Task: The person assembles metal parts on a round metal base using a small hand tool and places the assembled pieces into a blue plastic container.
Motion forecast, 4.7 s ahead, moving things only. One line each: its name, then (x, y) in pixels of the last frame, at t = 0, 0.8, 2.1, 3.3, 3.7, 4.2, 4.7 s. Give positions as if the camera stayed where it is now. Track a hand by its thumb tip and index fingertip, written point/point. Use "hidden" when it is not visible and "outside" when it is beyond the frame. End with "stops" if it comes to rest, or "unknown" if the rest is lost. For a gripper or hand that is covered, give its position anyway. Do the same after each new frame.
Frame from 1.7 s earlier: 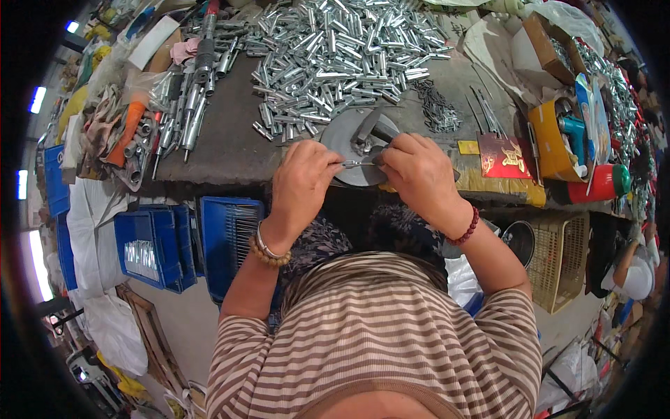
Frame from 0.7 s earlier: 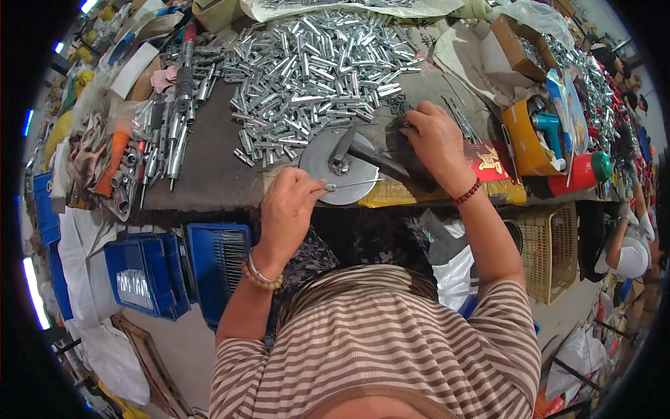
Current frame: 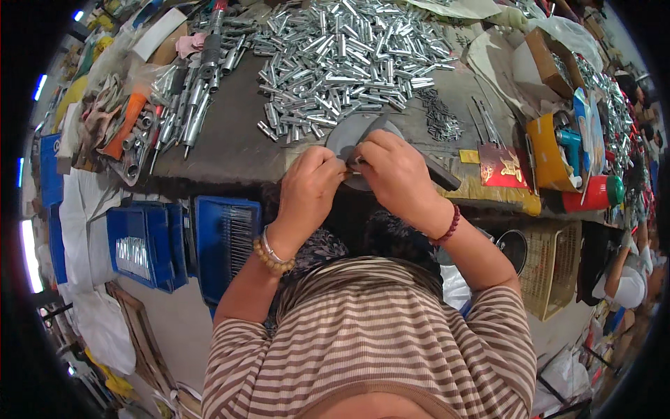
small hammer with dark handle: (417, 155) (417, 155) (390, 150) stops
metal socket with thin rod: (351, 168) (353, 167) (360, 173) (221, 264) hidden hidden hidden
left hand: (340, 174)/(343, 167) (345, 175)/(344, 170) (341, 176)/(344, 167) (222, 263)/(211, 261) (227, 275)/(226, 275) (224, 273)/(225, 275) (201, 253)/(200, 256)
right hand: (364, 168)/(366, 160) (368, 177)/(364, 166) (407, 174)/(405, 164) (400, 170)/(397, 154) (404, 170)/(401, 157) (403, 171)/(400, 160) (402, 174)/(400, 165)

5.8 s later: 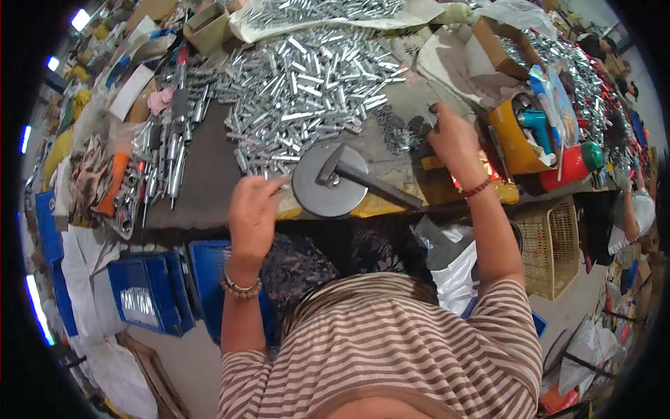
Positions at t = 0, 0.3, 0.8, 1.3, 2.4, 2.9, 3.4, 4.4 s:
short silver metal socket: (283, 186) (318, 195) (315, 194) (315, 201) stops
thin metal rod: hidden (361, 186) (342, 195) (340, 197) (348, 195) (348, 195) (330, 200) (348, 193)
left hand: (275, 196)/(279, 180) (314, 203)/(314, 192) (311, 202)/(310, 189) (310, 206)/(310, 196) (313, 210)/(312, 203) (315, 208)/(312, 200) stops
right hand: (435, 130)/(435, 113) (360, 191)/(361, 182) (361, 206)/(362, 197) (362, 202)/(361, 194) (398, 143)/(400, 136) (379, 153)/(387, 148) (336, 201)/(336, 195) (378, 189)/(369, 172)

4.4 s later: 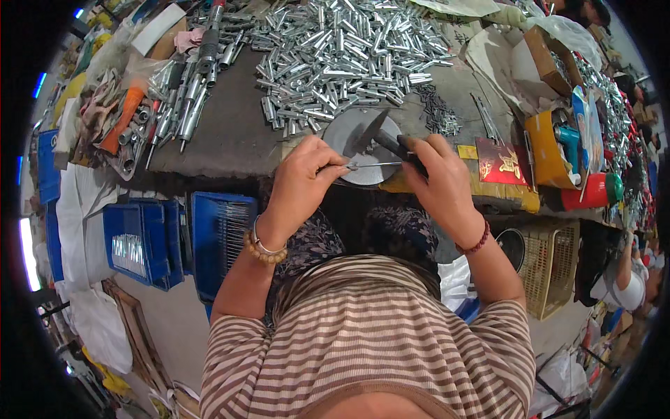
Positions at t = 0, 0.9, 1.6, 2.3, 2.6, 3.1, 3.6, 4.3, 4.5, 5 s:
short silver metal socket: (348, 166) (348, 173) (347, 165) (340, 179) (298, 181) (244, 203) (223, 225) (231, 204) (232, 202) hidden
thin metal rod: (379, 164) (368, 175) (361, 195) (351, 214) (315, 221) (266, 230) (254, 217) (245, 206) (246, 204) hidden
left hand: (341, 170)/(340, 164) (341, 175)/(338, 172) (335, 183)/(327, 157) (341, 194)/(325, 167) (301, 193)/(287, 175) (246, 211)/(237, 202) (227, 229)/(221, 228) (234, 205)/(227, 204) (233, 202)/(227, 201) (190, 197)/(191, 196)
right hand: (411, 166)/(406, 146) (393, 183)/(398, 172) (368, 217)/(376, 212) (354, 231)/(361, 217) (362, 210)/(365, 188) (373, 167)/(373, 152) (390, 156)/(392, 151) (409, 152)/(409, 135) (412, 152)/(412, 136) (393, 156)/(393, 149)

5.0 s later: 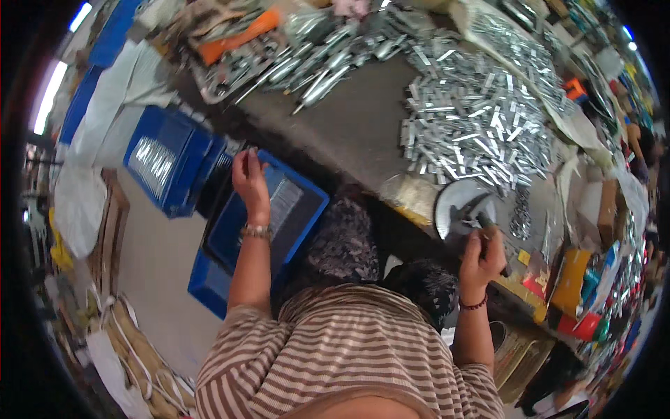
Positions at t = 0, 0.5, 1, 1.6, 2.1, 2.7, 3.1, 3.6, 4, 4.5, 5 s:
short silver metal socket: hidden (398, 125) (388, 163) (420, 194) (421, 197) (432, 221) stops
thin metal rod: hidden hidden hidden hidden (529, 232) (454, 231) (455, 231) (455, 235) (452, 236) (446, 228) hidden
left hand: (256, 154)/(257, 152) (394, 135)/(393, 111) (389, 162)/(391, 151) (422, 200)/(425, 192) (420, 206)/(421, 197) (431, 222)/(433, 214) (430, 218)/(436, 213) (425, 222)/(433, 214) (424, 221)/(431, 217) (427, 223)/(433, 218) (429, 225)/(434, 218)
right hand: (475, 232)/(477, 226) (457, 230)/(466, 217) (542, 232)/(553, 230) (546, 212)/(552, 210) (539, 220)/(545, 214) (462, 247)/(470, 241) (466, 241)/(470, 236) (496, 235)/(502, 235) (501, 217)/(508, 219) (451, 232)/(458, 227) (447, 236)/(454, 231)

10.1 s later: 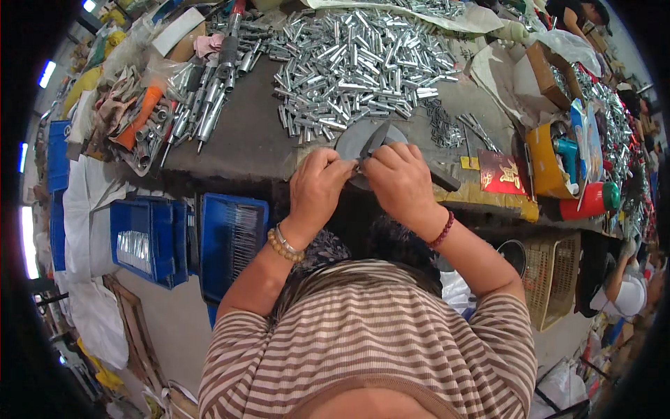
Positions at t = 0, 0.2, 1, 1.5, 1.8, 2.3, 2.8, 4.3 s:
small hammer with dark handle: (392, 142) (392, 142) (396, 181) (395, 178) (405, 174) (405, 148) stops
short silver metal socket: (356, 168) (358, 168) (356, 170) (355, 168) (359, 171) (359, 168) (356, 171) (241, 210)
thin metal rod: hidden (368, 171) hidden hidden (378, 170) (376, 168) (378, 182) (255, 212)
left hand: (349, 174)/(350, 165) (349, 173)/(353, 163) (346, 175)/(350, 165) (351, 175)/(351, 167) (352, 175)/(350, 169) (344, 174)/(358, 163) (342, 174)/(358, 165) (245, 208)/(238, 209)
right hand: (373, 174)/(370, 169) (375, 174)/(374, 164) (415, 197)/(396, 180) (412, 194)/(395, 177) (414, 196)/(399, 175) (415, 168)/(411, 150) (392, 196)/(399, 190) (412, 175)/(408, 169)

